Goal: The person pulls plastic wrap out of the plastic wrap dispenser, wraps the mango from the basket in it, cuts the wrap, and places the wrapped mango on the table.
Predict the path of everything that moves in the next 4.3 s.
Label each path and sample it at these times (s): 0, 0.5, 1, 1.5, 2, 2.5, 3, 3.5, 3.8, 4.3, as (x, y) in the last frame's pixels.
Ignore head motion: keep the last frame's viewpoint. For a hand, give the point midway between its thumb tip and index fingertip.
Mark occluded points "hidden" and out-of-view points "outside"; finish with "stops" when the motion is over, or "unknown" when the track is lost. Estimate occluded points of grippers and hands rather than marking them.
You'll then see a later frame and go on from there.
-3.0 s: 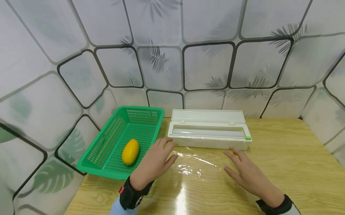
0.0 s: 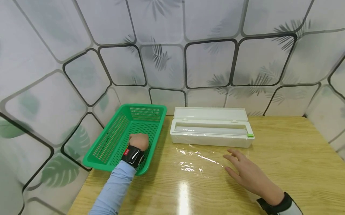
yellow mango: hidden hidden hidden (147, 136) (151, 127) (161, 124) (174, 133) (187, 139) (198, 145) (215, 158)
left hand: (143, 140) (145, 136) (146, 138) (146, 132) (150, 127) (160, 124) (175, 133) (188, 138) (197, 144) (214, 158)
right hand: (224, 162) (224, 162) (224, 162) (225, 161) (226, 161) (226, 161) (224, 156) (222, 152) (224, 155) (225, 157)

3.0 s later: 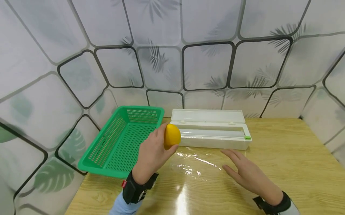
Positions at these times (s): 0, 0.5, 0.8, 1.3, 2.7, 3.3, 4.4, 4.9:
yellow mango: (172, 136) (184, 141) (196, 148) (213, 160) (210, 158) (206, 158) (202, 158) (202, 158)
left hand: (172, 135) (186, 141) (194, 147) (211, 160) (208, 158) (186, 155) (172, 166) (175, 166)
right hand: (222, 158) (220, 154) (222, 157) (223, 159) (223, 161) (223, 162) (203, 159) (203, 159)

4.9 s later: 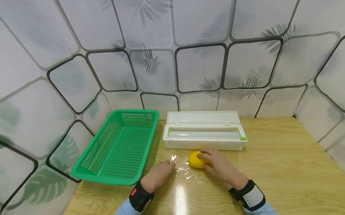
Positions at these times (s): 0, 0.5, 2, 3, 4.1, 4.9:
yellow mango: (198, 160) (199, 159) (200, 159) (206, 159) stops
clear plastic wrap sheet: (193, 168) (194, 167) (202, 167) (205, 169) (206, 168) (209, 167)
left hand: (171, 169) (169, 164) (193, 151) (204, 155) (201, 158) (201, 160)
right hand: (200, 160) (201, 160) (202, 158) (206, 155) (206, 155) (216, 162)

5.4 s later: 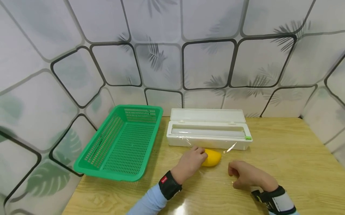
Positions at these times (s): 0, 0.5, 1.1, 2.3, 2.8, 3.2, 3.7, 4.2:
right hand: (232, 180) (235, 181) (241, 183) (241, 190) (240, 186) (240, 187) (242, 185) (247, 177)

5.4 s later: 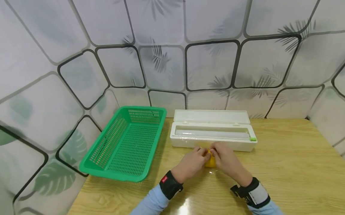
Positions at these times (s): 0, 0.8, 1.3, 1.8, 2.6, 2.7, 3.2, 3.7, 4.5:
right hand: (210, 151) (206, 154) (209, 149) (209, 151) (213, 160) (213, 161) (217, 160) (213, 158) (214, 159)

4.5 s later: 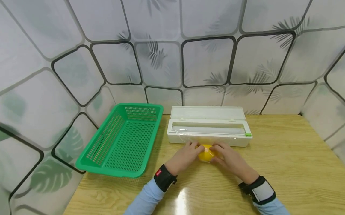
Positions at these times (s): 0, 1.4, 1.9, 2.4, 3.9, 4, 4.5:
right hand: (210, 155) (213, 150) (214, 149) (215, 153) (211, 151) stops

